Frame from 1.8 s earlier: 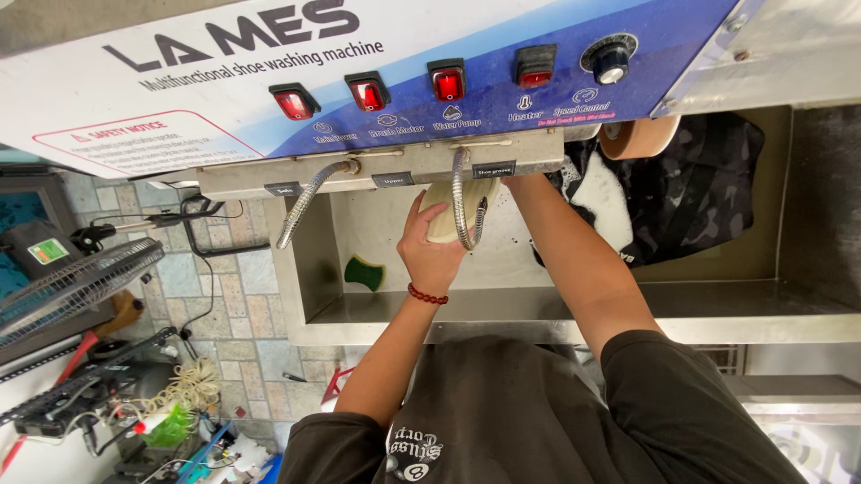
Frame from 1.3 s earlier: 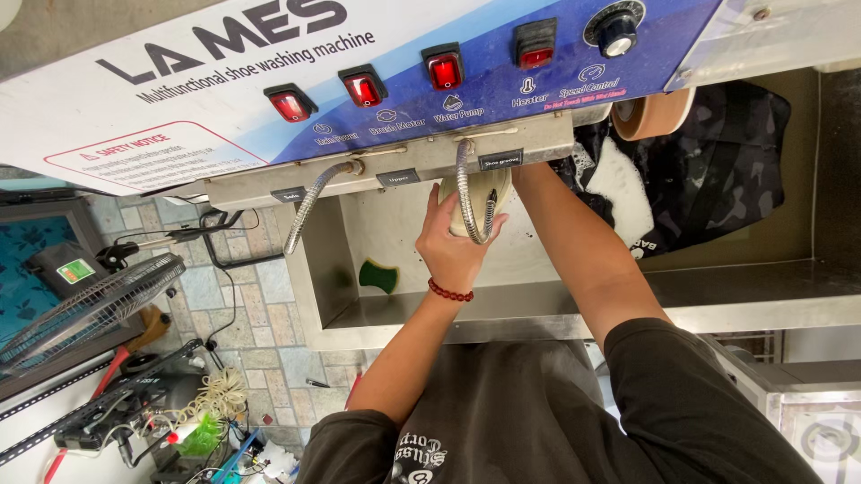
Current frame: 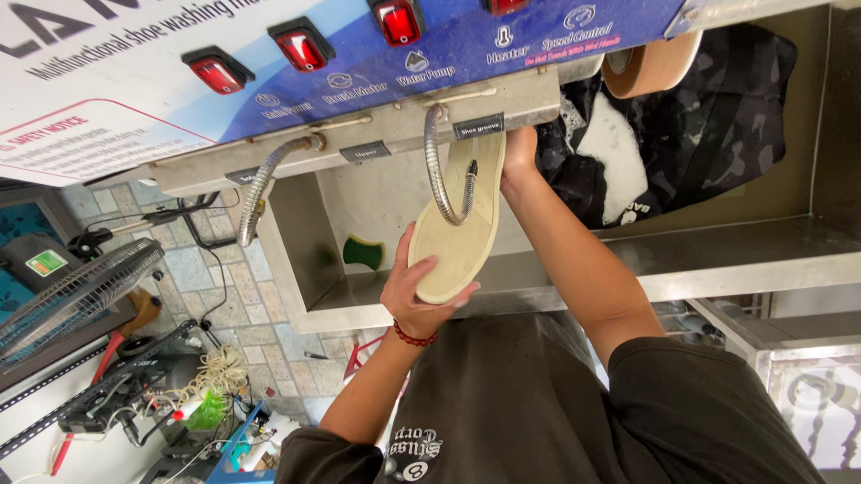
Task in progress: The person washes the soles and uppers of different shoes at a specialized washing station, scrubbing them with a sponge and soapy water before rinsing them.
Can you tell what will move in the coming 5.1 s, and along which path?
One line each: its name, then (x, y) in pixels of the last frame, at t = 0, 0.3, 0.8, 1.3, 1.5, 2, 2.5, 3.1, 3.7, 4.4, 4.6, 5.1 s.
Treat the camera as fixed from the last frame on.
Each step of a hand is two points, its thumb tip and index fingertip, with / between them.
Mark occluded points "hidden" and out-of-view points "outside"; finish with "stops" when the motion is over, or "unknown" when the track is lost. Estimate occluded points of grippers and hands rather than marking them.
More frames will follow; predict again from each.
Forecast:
black sneaker with cream sole: (463, 215) (475, 216) (460, 212) (449, 205) (447, 199) (451, 195) (453, 185) (447, 183) (466, 193) (472, 201) (473, 207) (476, 217)
left hand: (479, 281)/(429, 254) (473, 291)/(435, 260) (474, 276)/(435, 249) (481, 253)/(426, 226) (479, 240)/(428, 212) (482, 241)/(433, 218) (483, 224)/(436, 192) (484, 191)/(434, 169) (490, 233)/(445, 192) (487, 260)/(449, 219) (482, 265)/(451, 230) (490, 285)/(459, 259)
right hand: (511, 104)/(490, 99) (528, 116)/(505, 107) (519, 102)/(486, 94) (485, 84)/(461, 81) (488, 78)/(463, 74) (492, 73)/(468, 68) (495, 70)/(469, 65) (499, 71)/(474, 68) (510, 80)/(484, 75) (527, 91)/(495, 85) (532, 102)/(504, 93) (524, 112)/(504, 107)

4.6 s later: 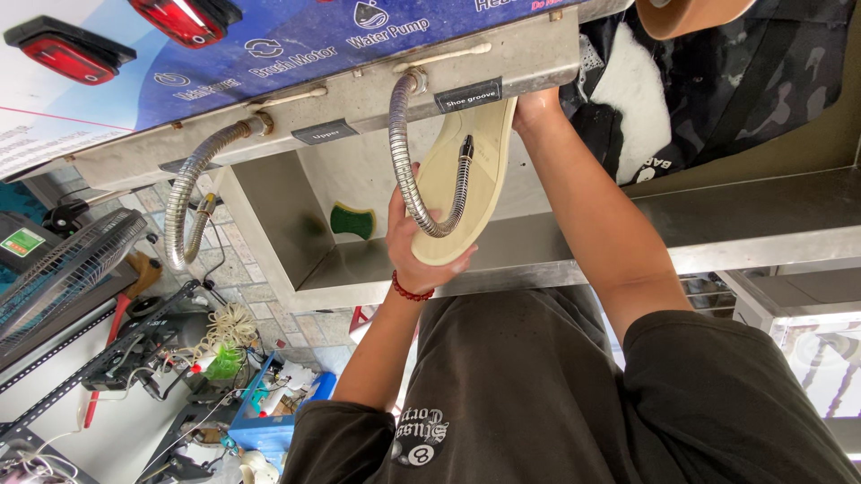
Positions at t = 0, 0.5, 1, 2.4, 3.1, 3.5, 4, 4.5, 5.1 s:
black sneaker with cream sole: (465, 172) (469, 184) (474, 184) (409, 132) (458, 117) (469, 113) (519, 129) (444, 224) (363, 335)
left hand: (474, 245)/(436, 208) (483, 267)/(446, 240) (449, 271)/(415, 216) (316, 133)/(320, 103) (325, 111)/(347, 72) (353, 95)/(377, 62) (393, 87)/(420, 53) (339, 201)/(359, 173) (240, 326)/(257, 285)
right hand: (537, 36)/(503, 25) (527, 49)/(503, 44) (551, 66)/(523, 51) (486, 104)/(491, 63) (499, 116)/(517, 80) (506, 118)/(538, 62) (549, 170)/(605, 115) (513, 267)/(549, 204) (472, 373)/(498, 334)

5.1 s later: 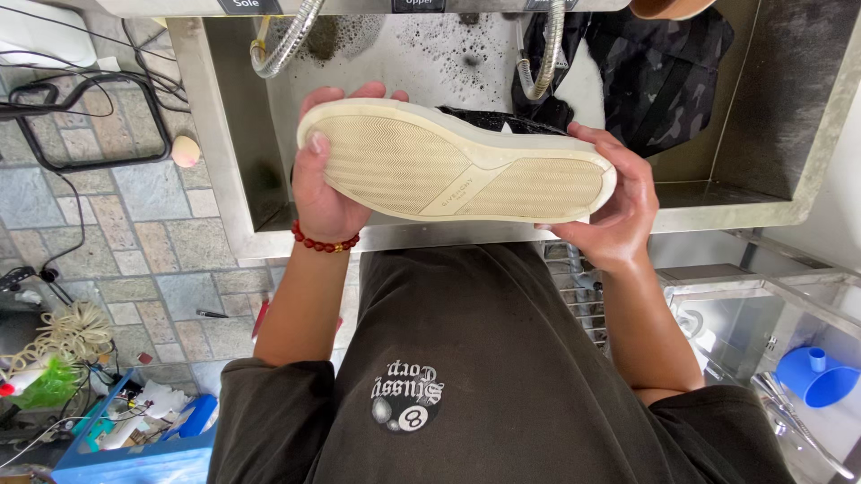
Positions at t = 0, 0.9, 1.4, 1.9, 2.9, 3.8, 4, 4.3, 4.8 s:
black sneaker with cream sole: (455, 161) (457, 197) (443, 185) (464, 118) (451, 38) (463, 35) (465, 34) (467, 34) (468, 43)
left hand: (320, 136)/(342, 97) (255, 139)/(313, 90) (228, 130)/(296, 82) (341, 84)/(389, 72) (348, 1)/outside (358, 7)/outside (356, 8)/outside (367, 13)/outside (367, 9)/outside
right hand: (537, 225)/(597, 145) (539, 284)/(629, 203) (535, 274)/(622, 195) (507, 165)/(544, 99) (491, 39)/(501, 5) (498, 42)/(522, 3) (496, 40)/(523, 1) (496, 36)/outside (485, 31)/(513, 3)

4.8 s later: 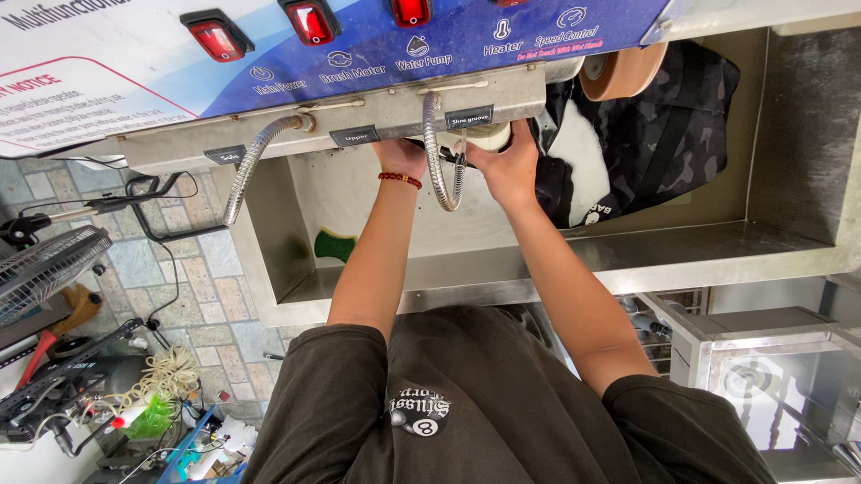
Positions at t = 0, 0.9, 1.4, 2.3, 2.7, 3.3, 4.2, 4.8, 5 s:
black sneaker with cream sole: (460, 138) (441, 138) (436, 138) (460, 144) (463, 144) (439, 144) (453, 142) (502, 135) (509, 134)
left hand: (371, 113)/(398, 97) (344, 121)/(367, 101) (346, 125)/(365, 109) (361, 121)/(391, 100) (373, 121)/(398, 98) (349, 126)/(373, 99) (361, 121)/(383, 96) (420, 109)/(430, 99) (417, 114)/(431, 102)
right hand: (462, 143)/(490, 112) (435, 143)/(470, 112) (429, 151)/(458, 123) (459, 151)/(494, 115) (465, 158)/(503, 117) (439, 153)/(477, 109) (459, 137)/(477, 109) (502, 142)/(539, 99) (507, 139)/(541, 97)

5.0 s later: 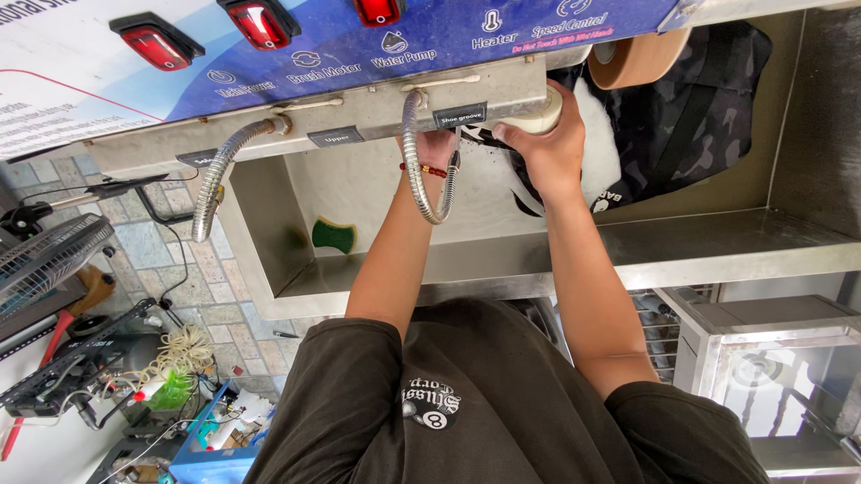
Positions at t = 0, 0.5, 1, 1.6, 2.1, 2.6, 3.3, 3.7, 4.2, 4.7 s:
black sneaker with cream sole: (503, 121) (506, 119) (481, 123) (446, 129) (414, 137) (437, 132) (409, 152) (408, 149) (405, 165) (408, 172)
left hand: (407, 98)/(422, 84) (399, 97)/(420, 84) (369, 99)/(404, 78) (339, 108)/(369, 86) (326, 107)/(350, 87) (346, 124)/(361, 95) (368, 181)/(336, 134) (341, 164)/(358, 136) (376, 199)/(336, 153) (385, 208)/(337, 165)
right hand: (499, 129)/(536, 82) (509, 130)/(542, 79) (484, 121)/(513, 80) (441, 119)/(459, 91) (426, 131)/(442, 104) (473, 126)/(485, 72) (524, 75)/(514, 61) (522, 85)/(519, 70) (512, 83)/(504, 72) (512, 83)/(504, 70)

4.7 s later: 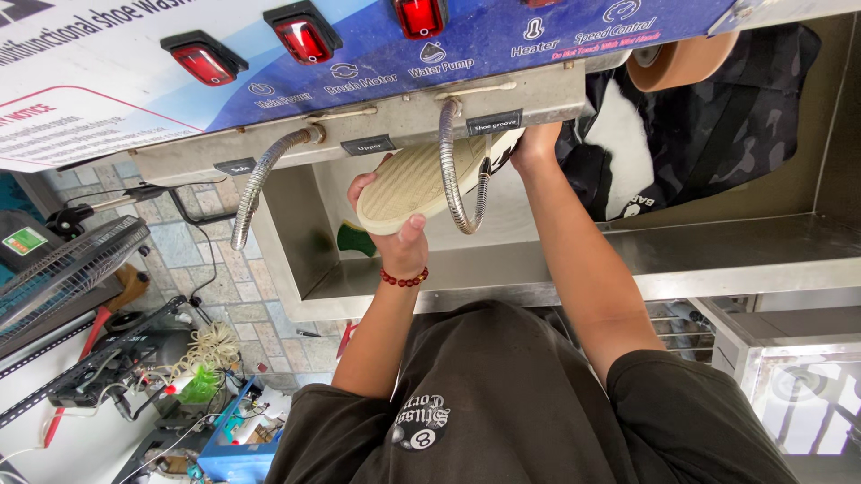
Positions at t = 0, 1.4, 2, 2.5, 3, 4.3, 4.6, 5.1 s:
black sneaker with cream sole: (439, 177) (455, 162) (434, 159) (433, 150) (427, 150) (414, 165) (412, 176) (414, 178)
left hand: (419, 215)/(372, 171) (440, 200)/(395, 158) (421, 185)/(374, 151) (421, 165)/(376, 128) (414, 163)/(370, 127) (409, 197)/(359, 162) (401, 201)/(353, 165) (398, 208)/(348, 172)
right hand: (543, 88)/(535, 74) (568, 75)/(557, 61) (549, 77)/(539, 65) (546, 73)/(538, 61) (542, 76)/(538, 64) (530, 87)/(515, 78) (518, 90)/(512, 79) (522, 92)/(510, 81)

